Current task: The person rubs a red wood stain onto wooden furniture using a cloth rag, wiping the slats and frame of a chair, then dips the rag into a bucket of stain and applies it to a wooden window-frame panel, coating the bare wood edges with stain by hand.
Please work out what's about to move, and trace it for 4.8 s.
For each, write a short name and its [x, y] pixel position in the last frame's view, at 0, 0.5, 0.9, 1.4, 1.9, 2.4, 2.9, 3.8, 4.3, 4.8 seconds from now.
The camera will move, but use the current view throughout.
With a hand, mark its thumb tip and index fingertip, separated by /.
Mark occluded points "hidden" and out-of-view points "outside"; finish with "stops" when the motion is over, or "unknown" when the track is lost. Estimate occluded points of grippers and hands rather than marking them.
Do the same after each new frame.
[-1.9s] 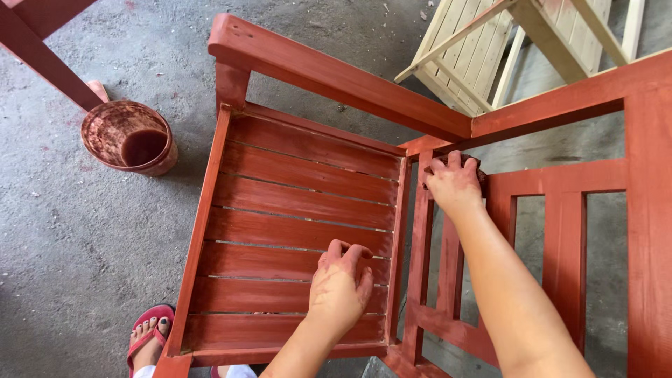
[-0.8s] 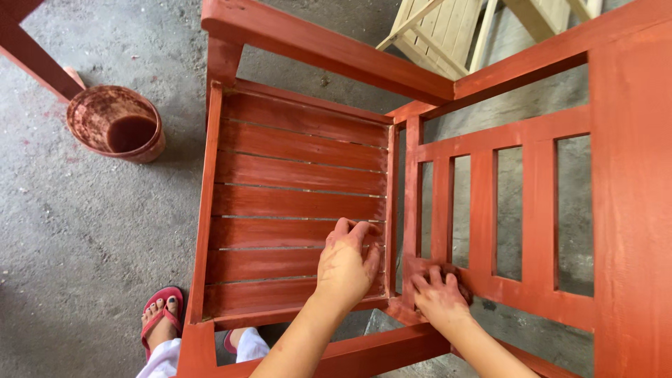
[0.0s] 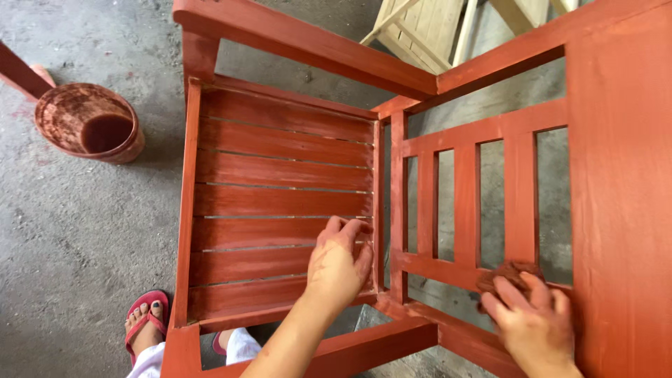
red-stained cloth rag: [508, 280] [443, 266] [521, 254] [482, 116] [389, 140] [471, 119] [507, 216] [432, 161] [406, 142] [398, 115]
left hand: [367, 241]/[366, 226] [354, 253]/[354, 239] [391, 239]/[393, 225] [368, 213]/[368, 201] [331, 214]/[330, 203] [366, 208]/[366, 198] [374, 233]/[375, 221] [352, 235]/[354, 224] [343, 222]/[342, 213] [335, 217]/[334, 207]
right hand: [490, 305]/[484, 292] [427, 292]/[417, 279] [504, 281]/[503, 263] [449, 120]/[444, 121] [365, 157]/[364, 145] [444, 147]/[446, 128] [481, 237]/[484, 217] [386, 216]/[375, 200] [381, 150]/[379, 143] [372, 124]/[370, 119]

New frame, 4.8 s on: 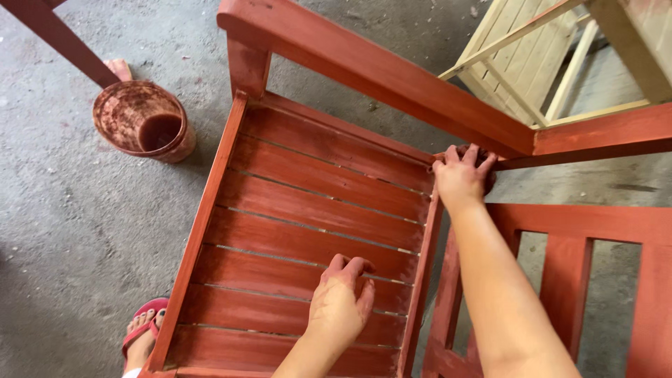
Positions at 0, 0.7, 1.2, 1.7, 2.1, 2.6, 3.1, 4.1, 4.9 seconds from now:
red-stained cloth rag: [475, 166] [476, 195] [438, 353] [472, 288] [484, 233] [451, 357] [463, 315] outside [476, 271]
left hand: [369, 284]/[370, 270] [373, 279]/[372, 265] [390, 299]/[391, 283] [377, 298]/[377, 282] [389, 290]/[390, 273] [391, 310]/[392, 293] [368, 307]/[369, 291] [377, 321]/[376, 304] [363, 299]/[363, 286]
right hand: [439, 171]/[438, 163] [440, 192]/[443, 184] [408, 367]/[409, 358] [441, 290]/[440, 272] [447, 233]/[449, 222] [416, 375]/[416, 361] [436, 341]/[438, 336] outside [441, 271]/[441, 257]

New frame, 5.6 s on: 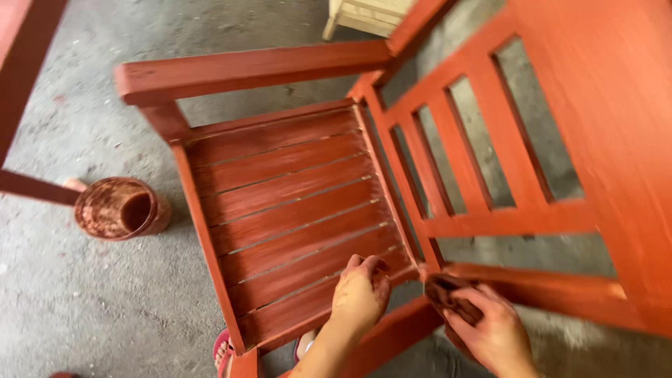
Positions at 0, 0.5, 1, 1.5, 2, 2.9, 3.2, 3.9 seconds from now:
red-stained cloth rag: [449, 296] [410, 356] [408, 274] [407, 276] [406, 274] [310, 337] [305, 347] outside
left hand: [384, 279]/[384, 265] [384, 285]/[382, 276] [375, 279]/[373, 269] [380, 282]/[377, 270] [362, 283]/[360, 273] [326, 279]/[326, 269] [321, 280]/[322, 269] [328, 297]/[329, 287]
right hand: [450, 318]/[460, 296] [410, 320]/[416, 311] [405, 286]/[411, 270] [400, 286]/[409, 266] [401, 284]/[413, 265] [298, 346]/[306, 320] [285, 362]/[287, 333] [368, 357]/[382, 342]

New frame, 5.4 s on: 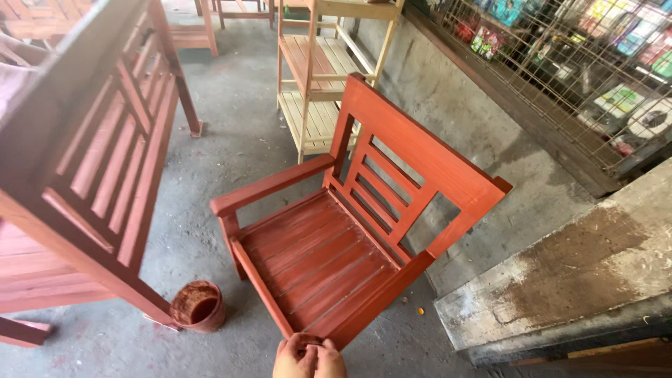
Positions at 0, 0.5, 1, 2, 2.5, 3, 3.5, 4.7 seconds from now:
red-stained cloth rag: [307, 342] [285, 321] [277, 333] [233, 296] [255, 236] [198, 198] [218, 246] [224, 248]
left hand: [316, 344]/[315, 334] [258, 328]/[258, 328] [238, 321]/[262, 324] [223, 256]/[218, 258] [228, 197]/[230, 207] [148, 177]/[209, 185] [210, 205]/[227, 220] [190, 246]/[192, 241]
right hand: [301, 345]/[304, 329] [285, 320]/[319, 290] [272, 354]/[297, 299] [251, 260]/[227, 261] [271, 200]/[278, 207] [221, 159]/[222, 166] [249, 249]/[236, 241] [229, 246]/[246, 245]

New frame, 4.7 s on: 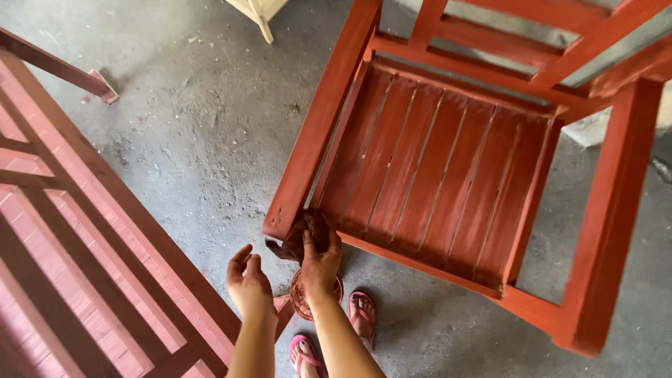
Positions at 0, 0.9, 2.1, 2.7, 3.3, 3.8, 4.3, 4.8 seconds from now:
red-stained cloth rag: [301, 235] [315, 234] [452, 318] [341, 265] [481, 317] [311, 249] [387, 274] [336, 258]
left hand: [255, 257]/[250, 247] [252, 270]/[246, 261] [356, 287]/[356, 277] [311, 264]/[312, 251] [313, 278]/[316, 268] [271, 270]/[269, 257] [287, 286]/[286, 274] [281, 268]/[279, 258]
right hand: [305, 228]/[321, 210] [314, 223]/[324, 212] [467, 321]/[464, 309] [342, 255]/[356, 260] [497, 313]/[489, 308] [320, 242]/[316, 241] [397, 262]/[389, 257] [355, 246]/[345, 240]

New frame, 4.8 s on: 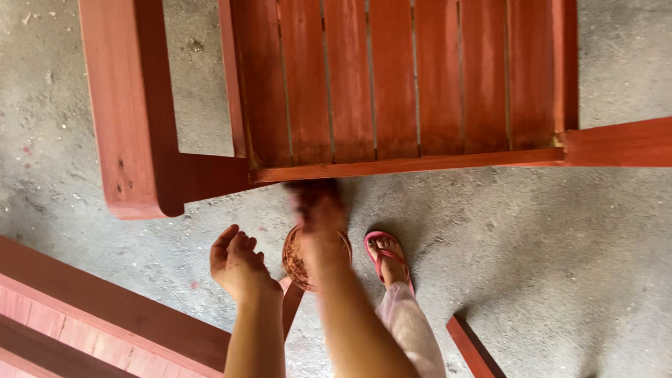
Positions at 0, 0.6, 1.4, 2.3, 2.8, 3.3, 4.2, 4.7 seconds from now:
red-stained cloth rag: [315, 195] [356, 191] [409, 194] [492, 191] [491, 190] [271, 199] [403, 183] [289, 195]
left hand: [243, 237]/[235, 226] [269, 238]/[262, 228] [320, 225]/[316, 208] [331, 221]/[329, 206] [281, 231]/[275, 216] [210, 241]/[199, 227] [271, 247]/[264, 236] [257, 264]/[246, 253]
right hand: [331, 170]/[317, 168] [371, 170]/[355, 165] [421, 197]/[416, 182] [512, 190]/[521, 183] [466, 191]/[505, 179] [276, 192]/[313, 184] [410, 164]/[400, 155] [286, 184]/[286, 177]

